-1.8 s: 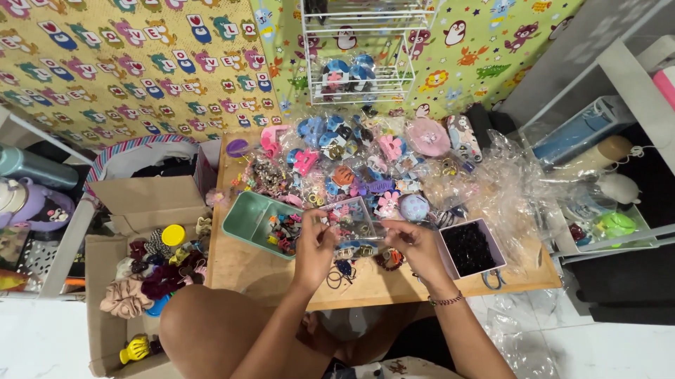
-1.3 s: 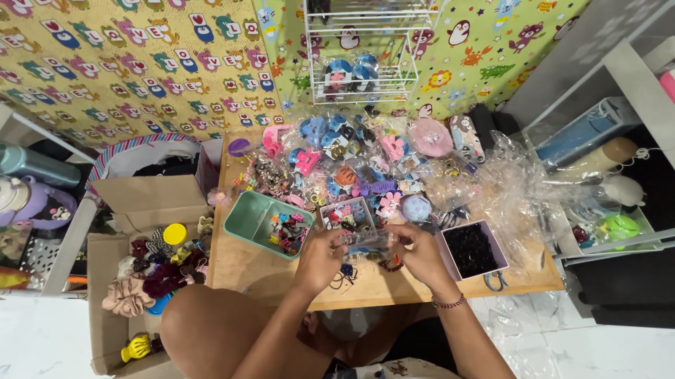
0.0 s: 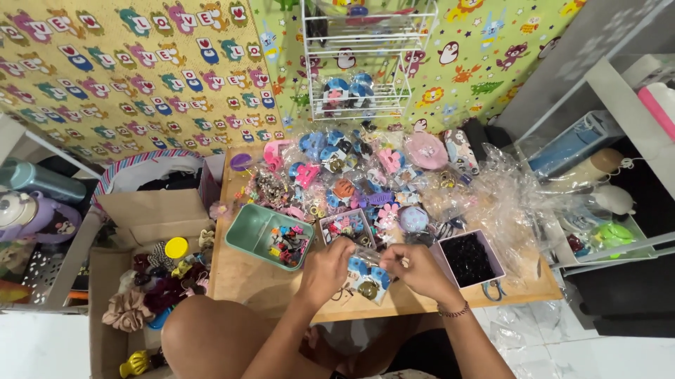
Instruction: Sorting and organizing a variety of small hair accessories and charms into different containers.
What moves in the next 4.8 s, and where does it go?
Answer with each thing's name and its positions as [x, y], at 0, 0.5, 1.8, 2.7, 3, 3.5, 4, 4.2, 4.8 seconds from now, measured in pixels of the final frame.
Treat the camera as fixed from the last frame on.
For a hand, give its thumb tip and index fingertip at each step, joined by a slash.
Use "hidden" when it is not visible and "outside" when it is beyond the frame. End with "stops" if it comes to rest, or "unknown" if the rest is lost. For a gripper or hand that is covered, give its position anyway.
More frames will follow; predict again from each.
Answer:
clear packet of olive hair clips on a blue card: [368, 278] [363, 274] [401, 171] stops
small clear plastic bag: hidden hidden hidden hidden [496, 157] [494, 142] [475, 139] [468, 135] [453, 113]
heap of clear plastic bags: [502, 202] [502, 202] [502, 202] [538, 187] [532, 176] [529, 177] [529, 179] [530, 183] [520, 186]
left hand: [352, 248]/[351, 249] [342, 242]/[346, 247] [346, 231]/[348, 242] [521, 147]/[489, 153] [499, 140]/[489, 141] [489, 119]/[487, 122] [460, 118]/[461, 120] [453, 101]/[448, 107] [448, 71]/[451, 97]
right hand: [383, 267]/[383, 270] [388, 262]/[382, 263] [386, 272]/[376, 269] [517, 184]/[535, 169] [518, 181]/[533, 156] [513, 199]/[512, 172] [513, 205]/[509, 179] [514, 208]/[509, 182] [493, 209]/[511, 189]

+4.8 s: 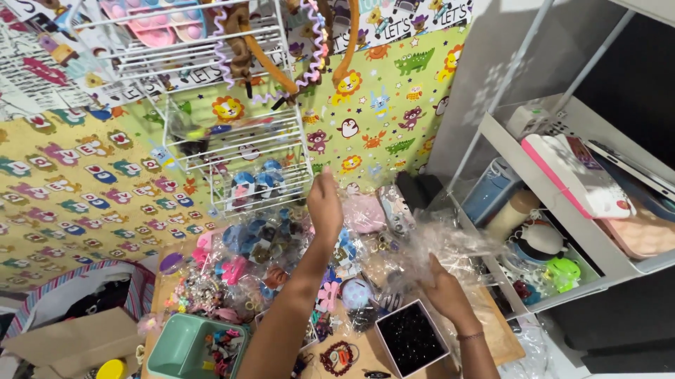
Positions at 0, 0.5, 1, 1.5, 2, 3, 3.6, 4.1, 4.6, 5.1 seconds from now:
purple hair clips on a card: [313, 280] [313, 280] [313, 280] [313, 280] [313, 280] [322, 287] [328, 297] [318, 301] [315, 309] [293, 314]
small clear plastic bag: [343, 205] [310, 287] outside outside [266, 355] [266, 344] [262, 350] [265, 351] [263, 366] [267, 354]
heap of clear plastic bags: [443, 247] [424, 263] stops
left hand: [325, 171]/[339, 189] [288, 292]/[290, 276] outside outside [250, 373]/[237, 367] [250, 347]/[250, 343] [241, 351]/[243, 347] [251, 354]/[253, 346] [250, 360]/[260, 356] [253, 352]/[259, 349]
right hand: [418, 281]/[433, 255] [358, 317]/[354, 296] outside [305, 374]/[297, 376] [312, 301]/[317, 294] [306, 288]/[317, 272] [317, 302]/[315, 291] [314, 316]/[302, 301] [294, 303]/[297, 292] [264, 319]/[260, 317]

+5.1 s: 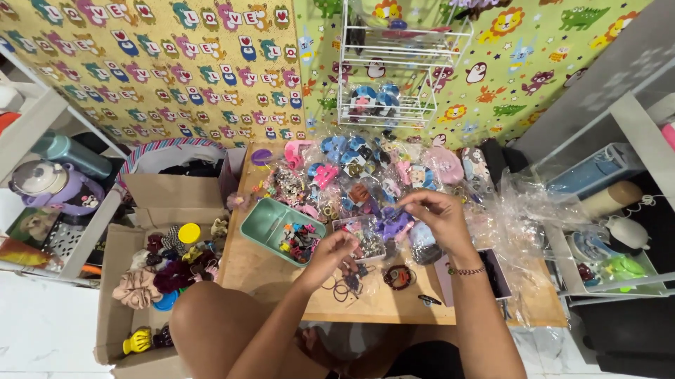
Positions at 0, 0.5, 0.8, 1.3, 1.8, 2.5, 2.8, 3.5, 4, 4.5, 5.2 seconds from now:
purple hair clips on a card: [393, 223] [389, 209] [375, 204] [372, 224] [377, 233] [364, 248] [363, 262] [355, 284] [346, 280] [367, 259] [375, 267]
small clear plastic bag: [366, 247] [369, 244] [369, 243] [369, 244] [367, 244] [365, 257] [364, 266] [356, 283] [349, 274] [366, 256] [374, 254]
left hand: [356, 242]/[358, 242] [354, 242]/[355, 237] [354, 241]/[355, 236] [354, 241]/[355, 237] [351, 242]/[355, 238] [353, 242]/[357, 239] [355, 238]/[357, 240] [353, 245]/[359, 250] [344, 236]/[352, 240] [385, 280]/[362, 229] [361, 250]/[361, 240]
right hand: [402, 208]/[400, 205] [403, 215]/[400, 208] [400, 209]/[392, 193] [391, 217]/[387, 213] [389, 222]/[389, 220] [386, 237]/[383, 237] [379, 246]/[372, 248] [366, 266]/[356, 268] [374, 270]/[364, 261] [376, 244]/[376, 243] [385, 236]/[385, 239]

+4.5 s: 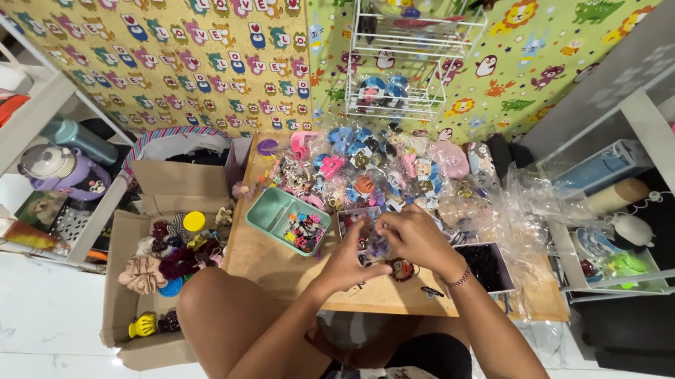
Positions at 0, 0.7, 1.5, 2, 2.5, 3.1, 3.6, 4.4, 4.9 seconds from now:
purple hair clips on a card: [374, 248] [380, 257] [376, 262] [375, 266] [364, 268] [363, 280] [367, 278] [412, 139] [412, 139]
small clear plastic bag: [373, 245] [379, 244] [374, 247] [376, 255] [372, 261] [366, 268] [369, 267] [412, 139] [412, 139]
left hand: [392, 269]/[369, 219] [368, 240]/[367, 230] [350, 224]/[342, 226] [355, 229]/[359, 232] [372, 243]/[365, 245] [368, 232]/[357, 242] [357, 226]/[353, 241] [338, 218]/[338, 220] [336, 217]/[339, 218]
right hand: [384, 234]/[384, 233] [393, 226]/[392, 230] [404, 228]/[410, 204] [401, 240]/[396, 237] [396, 256]/[386, 241] [390, 257]/[401, 265] [398, 248]/[403, 261] [434, 204]/[434, 192] [576, 193]/[569, 195]

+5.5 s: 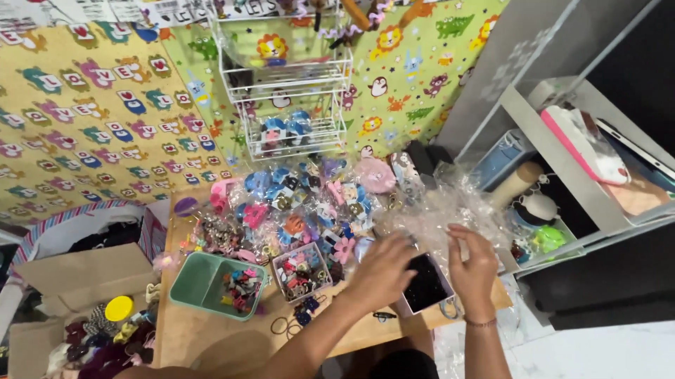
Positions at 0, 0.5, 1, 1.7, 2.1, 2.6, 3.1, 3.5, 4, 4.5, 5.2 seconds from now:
small clear plastic bag: hidden [424, 242] [402, 276] [365, 277] [330, 304] [306, 303] [323, 329] [322, 327] [309, 330] [308, 316] [299, 306]
heap of clear plastic bags: [448, 216] [447, 229] [441, 231] [437, 227] stops
left hand: [410, 272]/[418, 248] [459, 241]/[461, 218] [457, 242]/[447, 214] [327, 275]/[341, 267] [302, 280]/[311, 295] [251, 278]/[263, 281] [321, 324]/[323, 291] [316, 305]/[309, 308] [313, 307]/[296, 302] [308, 311]/[312, 279] [295, 294]/[293, 277]
right hand: [453, 243]/[450, 235] [428, 263]/[423, 254] [416, 301]/[410, 307] [390, 261]/[384, 259] [352, 279]/[344, 281] [336, 309]/[334, 312] [333, 313]/[329, 311] [332, 307]/[333, 304] [327, 307]/[330, 315] [334, 272]/[328, 282] [348, 252]/[347, 249]

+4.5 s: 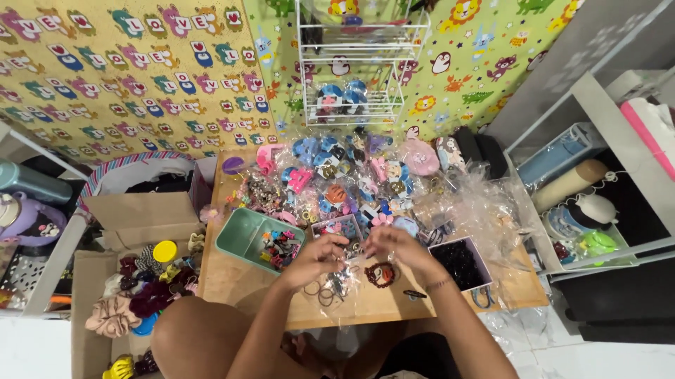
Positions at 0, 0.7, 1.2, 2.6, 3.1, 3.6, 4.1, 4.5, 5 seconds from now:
pink flower hair clip on a blue card: [381, 221] [377, 229] [377, 238] [339, 218] [346, 236] [343, 265] [336, 281] [336, 283] [344, 274]
small clear plastic bag: [343, 274] [337, 262] [336, 263] [339, 261] [332, 272] [332, 283] [329, 291] [332, 287] [340, 278]
left hand: [344, 269]/[349, 240] [334, 251]/[334, 235] [336, 252]/[332, 236] [338, 249]/[339, 246] [336, 245]/[334, 240] [339, 253]/[335, 253] [343, 259]/[340, 259] [342, 259]/[340, 259] [340, 254]/[339, 253]
right hand: [372, 236]/[365, 244] [383, 221]/[382, 218] [381, 242]/[380, 228] [349, 222]/[347, 215] [355, 245]/[361, 238] [355, 264]/[351, 257] [348, 268]/[346, 275] [350, 277]/[348, 274] [364, 253]/[356, 264]

